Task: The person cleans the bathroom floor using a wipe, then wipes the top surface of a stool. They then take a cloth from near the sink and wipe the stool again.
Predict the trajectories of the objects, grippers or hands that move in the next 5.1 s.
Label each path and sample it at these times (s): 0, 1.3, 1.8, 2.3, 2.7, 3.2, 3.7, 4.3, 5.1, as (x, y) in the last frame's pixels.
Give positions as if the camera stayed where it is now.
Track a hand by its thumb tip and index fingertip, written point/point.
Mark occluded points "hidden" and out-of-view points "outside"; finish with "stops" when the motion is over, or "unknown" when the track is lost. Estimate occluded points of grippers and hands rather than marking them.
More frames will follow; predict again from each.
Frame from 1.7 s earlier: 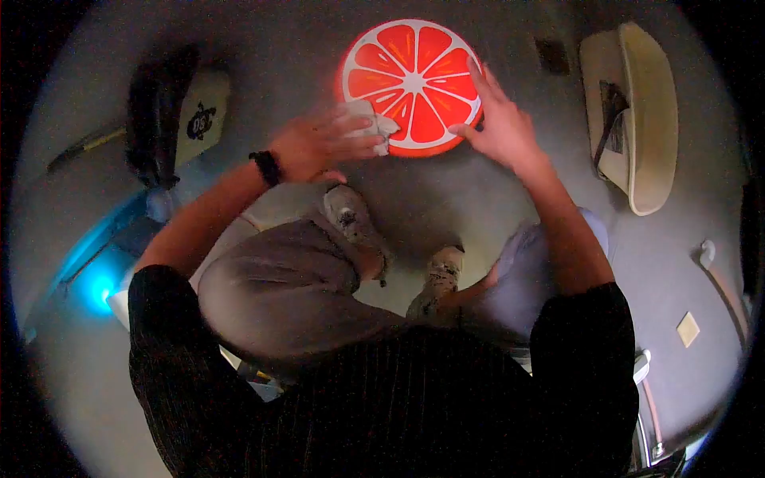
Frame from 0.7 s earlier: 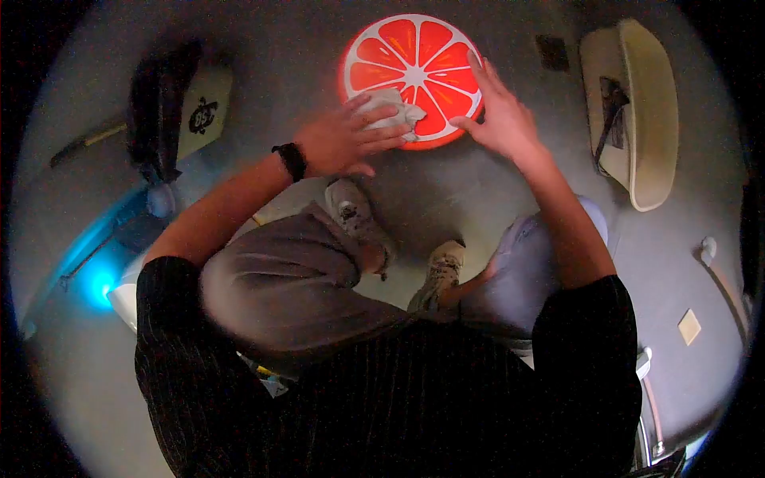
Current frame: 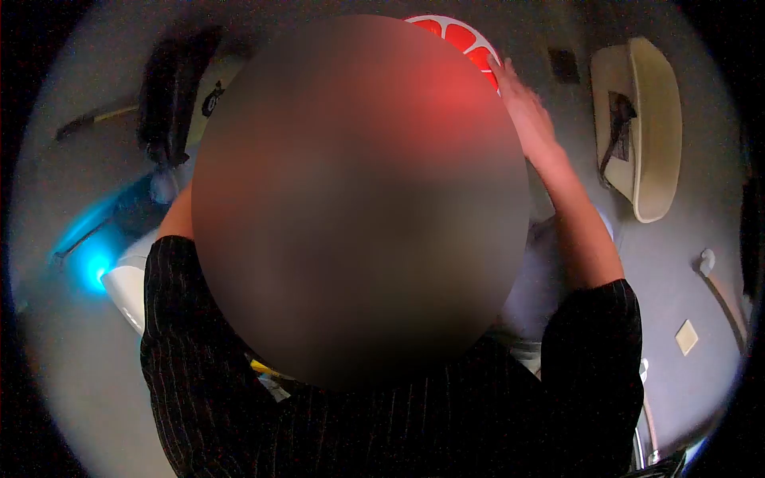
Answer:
white wipe: hidden (405, 116) (409, 117) (414, 120) (419, 123) (411, 125) (429, 129) (435, 129) (424, 122)
right hand: (478, 114)/(495, 55) (414, 139)/(415, 130) (412, 138)/(413, 128) (406, 122)/(410, 112) (426, 145)/(424, 134) (421, 149)/(419, 138) (434, 152)/(433, 143) (436, 148)/(438, 139) (426, 147)/(429, 139)

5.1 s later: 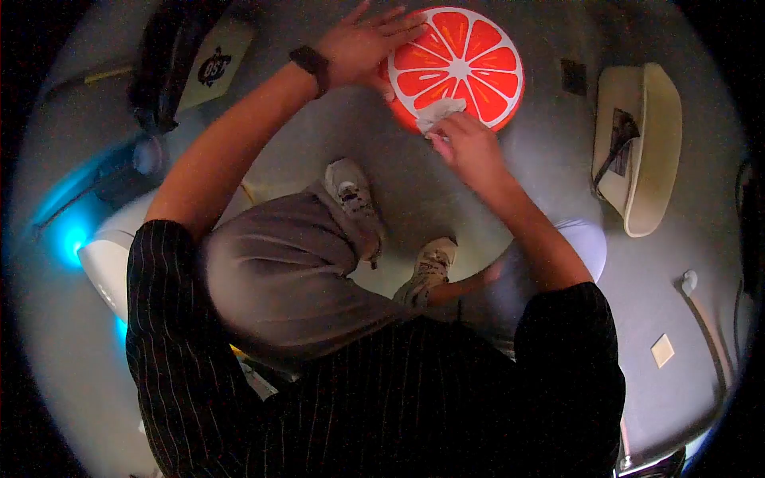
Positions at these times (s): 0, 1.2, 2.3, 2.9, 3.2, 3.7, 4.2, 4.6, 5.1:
white wipe: (439, 114) (401, 93) hidden (412, 108) (451, 84) (485, 94) (485, 111) (470, 112) hidden
right hand: (437, 138)/(442, 131) (396, 119)/(402, 111) (395, 69)/(404, 66) (415, 123)/(419, 118) (458, 104)/(460, 85) (495, 153)/(505, 125) (476, 185)/(500, 138) (460, 174)/(475, 142) (463, 173)/(469, 139)

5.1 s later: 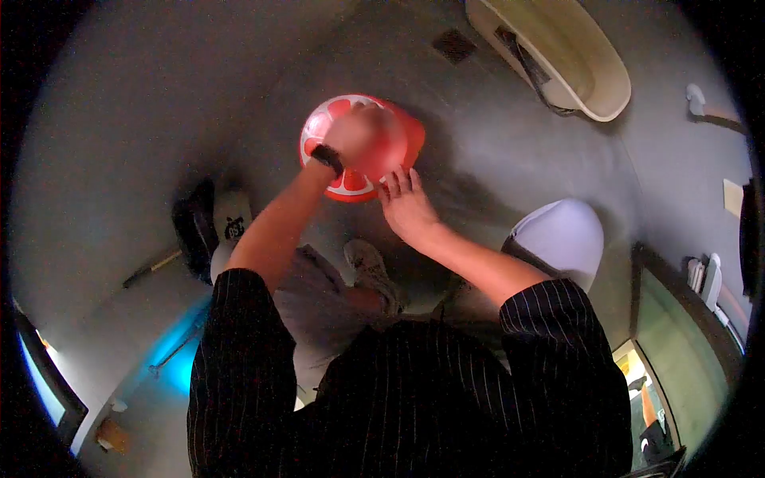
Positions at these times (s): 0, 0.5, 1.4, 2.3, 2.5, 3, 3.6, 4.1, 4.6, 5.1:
white wipe: hidden hidden hidden (398, 134) (397, 127) (393, 108) (394, 110) (395, 111) (392, 100) (393, 135)
left hand: (374, 135)/(384, 119) (388, 148)/(399, 136) (386, 127)/(397, 115) (393, 142)/(408, 135) (389, 130)/(398, 119) (385, 115)/(397, 105) (390, 122)/(404, 110) (389, 129)/(404, 114) (382, 111)/(394, 102) (361, 134)/(370, 117)
right hand: (393, 207)/(383, 181) (392, 209)/(386, 183) (392, 206)/(384, 180) (393, 201)/(386, 174) (392, 202)/(388, 174) (391, 202)/(386, 175) (393, 202)/(386, 173) (393, 200)/(386, 171) (392, 202)/(386, 173) (391, 181)/(387, 165)

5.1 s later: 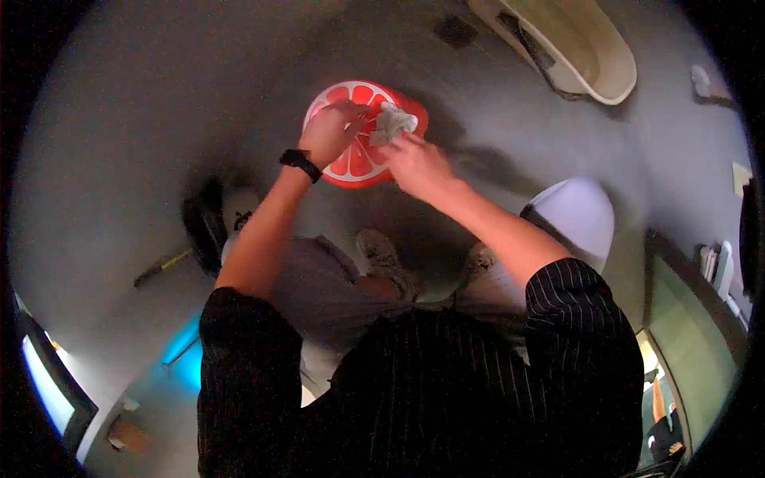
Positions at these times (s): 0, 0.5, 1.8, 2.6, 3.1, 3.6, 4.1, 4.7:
white wipe: (393, 123) (389, 138) (399, 114) (397, 113) (395, 97) (404, 121) (398, 108) (398, 121)
left hand: (361, 123)/(369, 106) (347, 170)/(356, 105) (346, 157)/(357, 102) (341, 139)/(355, 103) (343, 151)/(356, 105) (351, 141)/(357, 108) (373, 168)/(381, 128) (367, 154)/(380, 126)
right hand: (394, 169)/(389, 153) (393, 143)/(391, 139) (396, 104)/(403, 103) (394, 101)/(398, 100) (395, 92)/(400, 89) (401, 111)/(407, 106) (393, 94)/(399, 93) (395, 107)/(403, 106)

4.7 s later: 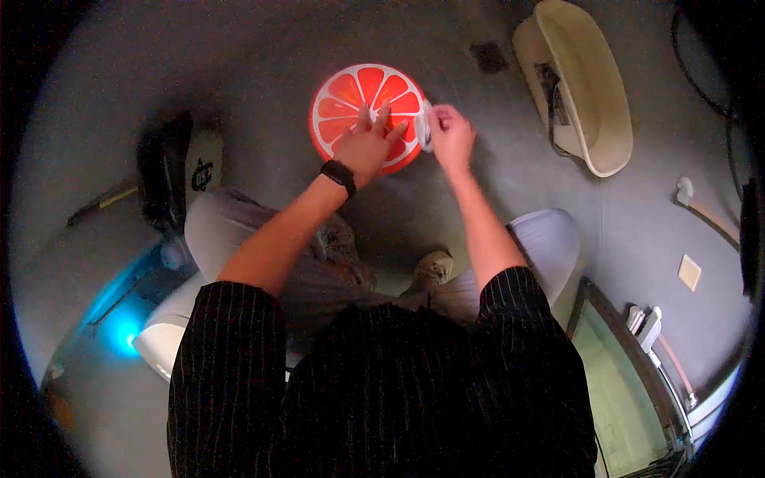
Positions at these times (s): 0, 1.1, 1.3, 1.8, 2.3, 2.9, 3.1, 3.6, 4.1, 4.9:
white wipe: (424, 125) (421, 147) (420, 139) (139, 152) hidden hidden hidden hidden hidden hidden
left hand: (381, 146)/(405, 123) (380, 151)/(405, 124) (390, 154)/(401, 118) (145, 178)/(136, 159) (231, 313)/(221, 297) outside outside outside outside outside
right hand: (429, 112)/(434, 113) (431, 135)/(434, 133) (434, 127)/(433, 126) (386, 120)/(380, 112) (273, 268)/(271, 253) outside outside outside outside outside

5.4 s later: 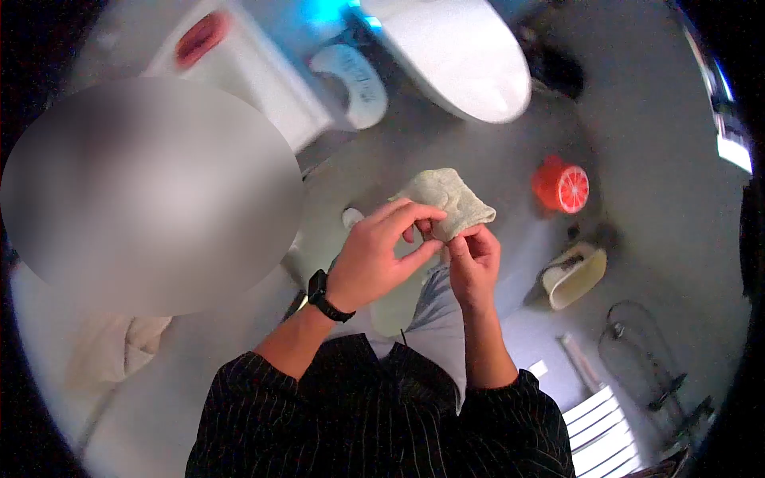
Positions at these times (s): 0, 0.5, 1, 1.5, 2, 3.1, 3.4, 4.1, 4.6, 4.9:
pale green cloth: (446, 201) (631, 275) (640, 242) (611, 222) (586, 197) (595, 188) (589, 195) (597, 188) (596, 198) (580, 209)
left hand: (435, 245)/(441, 214) (638, 261)/(633, 259) (646, 250)/(646, 241) (618, 209)/(617, 205) (582, 188)/(582, 186) (584, 188)/(591, 189) (582, 193)/(587, 191) (591, 185)/(593, 185) (592, 193)/(593, 193) (576, 203)/(577, 207)
right hand: (450, 238)/(452, 234) (629, 286)/(626, 281) (633, 254)/(630, 252) (611, 230)/(609, 230) (579, 208)/(581, 203) (575, 205)/(581, 214) stops

